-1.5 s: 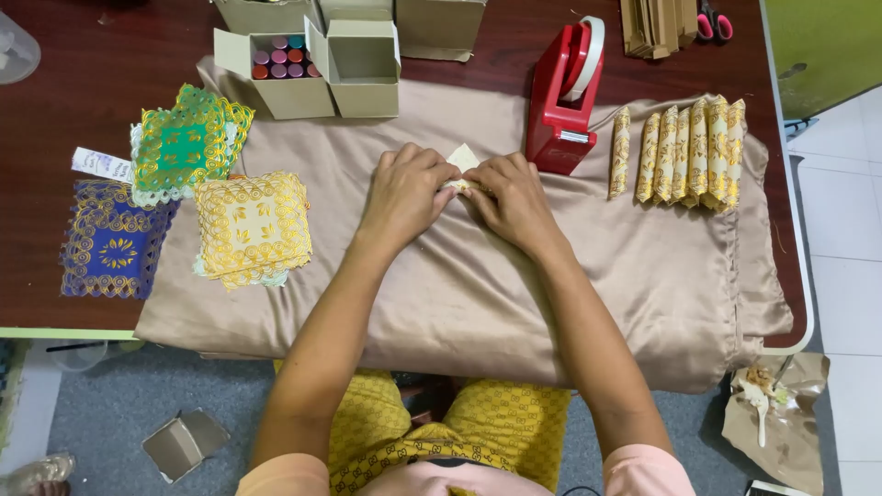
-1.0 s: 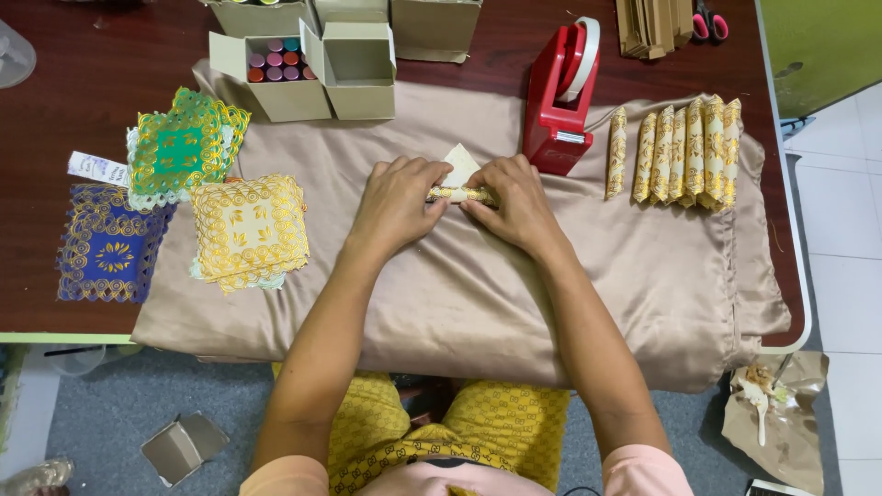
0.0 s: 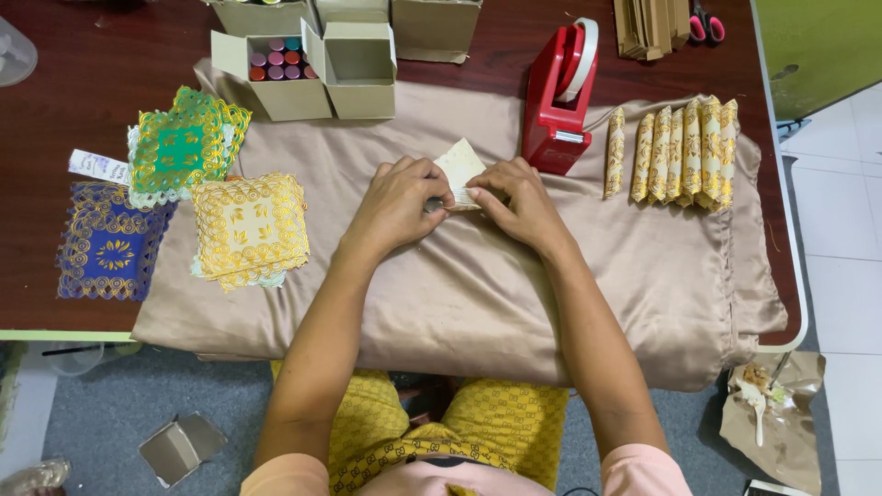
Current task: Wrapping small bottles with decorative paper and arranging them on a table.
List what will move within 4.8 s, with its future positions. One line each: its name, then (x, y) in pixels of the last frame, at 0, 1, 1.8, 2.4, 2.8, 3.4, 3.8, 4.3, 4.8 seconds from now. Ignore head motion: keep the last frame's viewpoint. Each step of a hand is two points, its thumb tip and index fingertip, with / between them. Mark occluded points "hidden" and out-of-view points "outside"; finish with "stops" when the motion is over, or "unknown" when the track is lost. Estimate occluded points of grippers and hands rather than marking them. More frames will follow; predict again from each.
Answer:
left hand: (443, 215)/(442, 211) (444, 207)/(440, 204) (451, 191)/(445, 186) (451, 195)/(451, 188) (449, 200)/(449, 193) (449, 202)/(448, 196) (452, 202)/(453, 197) (450, 189)/(451, 188) (451, 199)/(455, 181)
right hand: (472, 195)/(469, 189) (466, 207)/(470, 193) (467, 196)/(472, 188) (468, 198)/(467, 191) (470, 199)/(471, 187) (458, 211)/(462, 195) (460, 206)/(462, 192) (466, 206)/(469, 187) (468, 192)/(467, 178)

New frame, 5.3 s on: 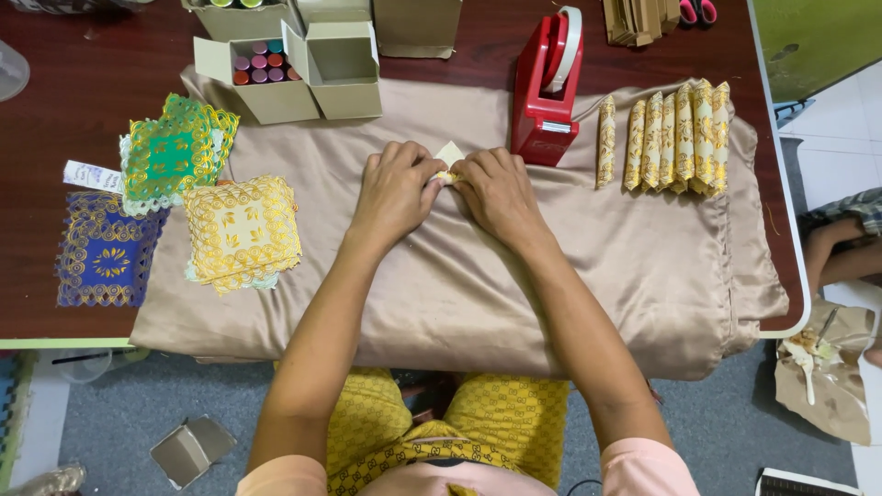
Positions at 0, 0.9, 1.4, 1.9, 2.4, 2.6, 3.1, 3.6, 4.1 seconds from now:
right hand: (459, 188)/(456, 170) (471, 172)/(463, 155) (463, 159)/(458, 152) (454, 158)/(454, 157) (451, 166)/(449, 160) (452, 168)/(450, 164) (454, 174)/(454, 172) stops

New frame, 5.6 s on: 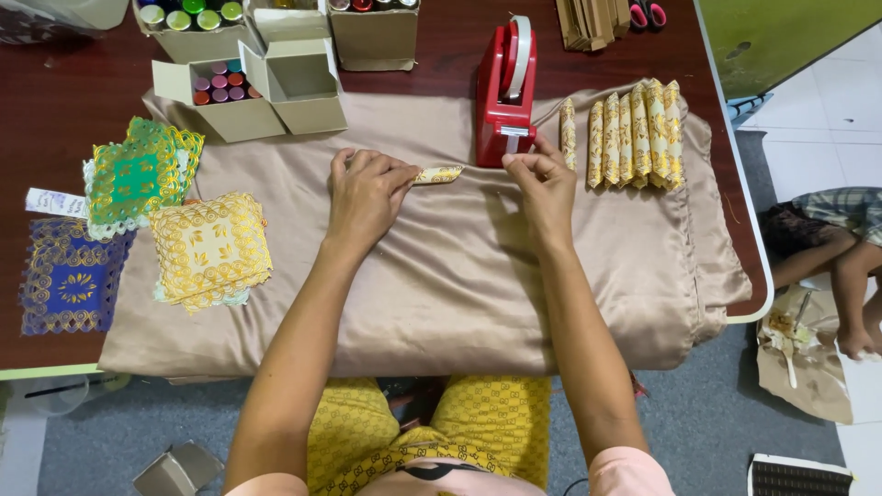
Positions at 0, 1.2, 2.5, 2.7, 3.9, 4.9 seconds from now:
cream and gold decorative paper wrapper: (430, 176) (432, 176) (418, 179) (419, 180) (412, 183) (408, 183)
piece of clear tape: (511, 145) (444, 177) hidden hidden hidden hidden
right hand: (507, 157)/(508, 156) (445, 182)/(451, 174) (427, 169)/(423, 181) (427, 171)/(423, 180) (424, 178)/(426, 171) (419, 183)/(415, 174)

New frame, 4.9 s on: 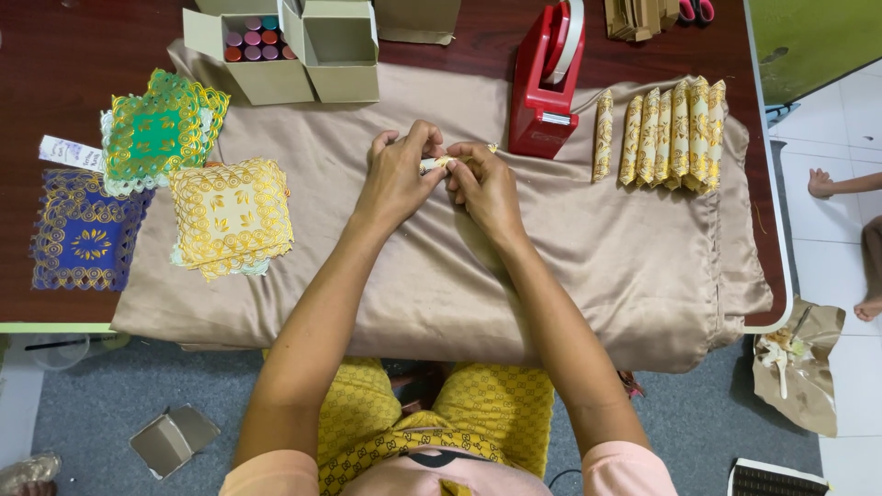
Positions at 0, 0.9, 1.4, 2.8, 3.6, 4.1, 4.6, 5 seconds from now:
cream and gold decorative paper wrapper: (440, 163) (445, 160) (460, 155) stops
left hand: (443, 175)/(438, 145) (444, 176)/(450, 143) (443, 172)/(451, 160) (440, 174)/(449, 155) stops
right hand: (451, 164)/(447, 154) (456, 166)/(453, 142) (455, 163)/(467, 144) (452, 159)/(466, 152) stops

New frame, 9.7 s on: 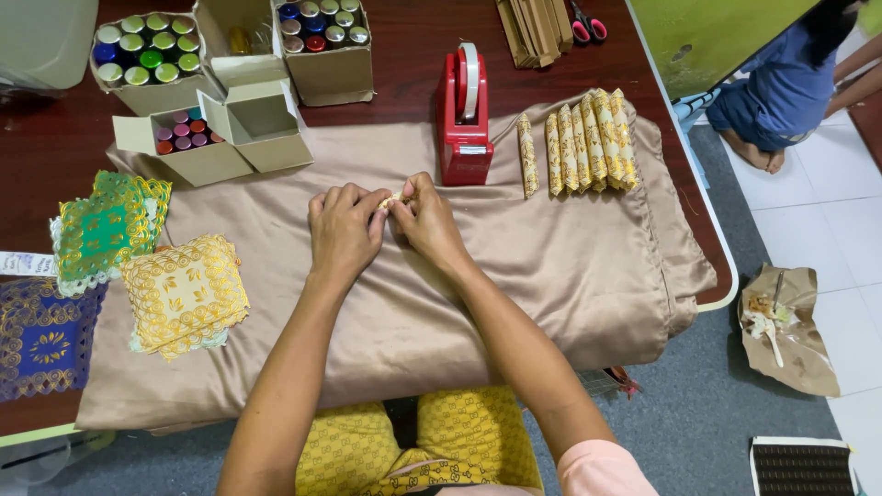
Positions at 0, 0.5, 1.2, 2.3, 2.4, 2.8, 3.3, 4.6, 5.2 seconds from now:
right hand: (390, 205)/(403, 196) (403, 185)/(413, 187) (418, 208)/(413, 184) (396, 192)/(407, 191) (396, 190)/(407, 187) (391, 198)/(403, 190) (405, 193)/(410, 185) (389, 200)/(388, 199) (388, 211)/(389, 216)

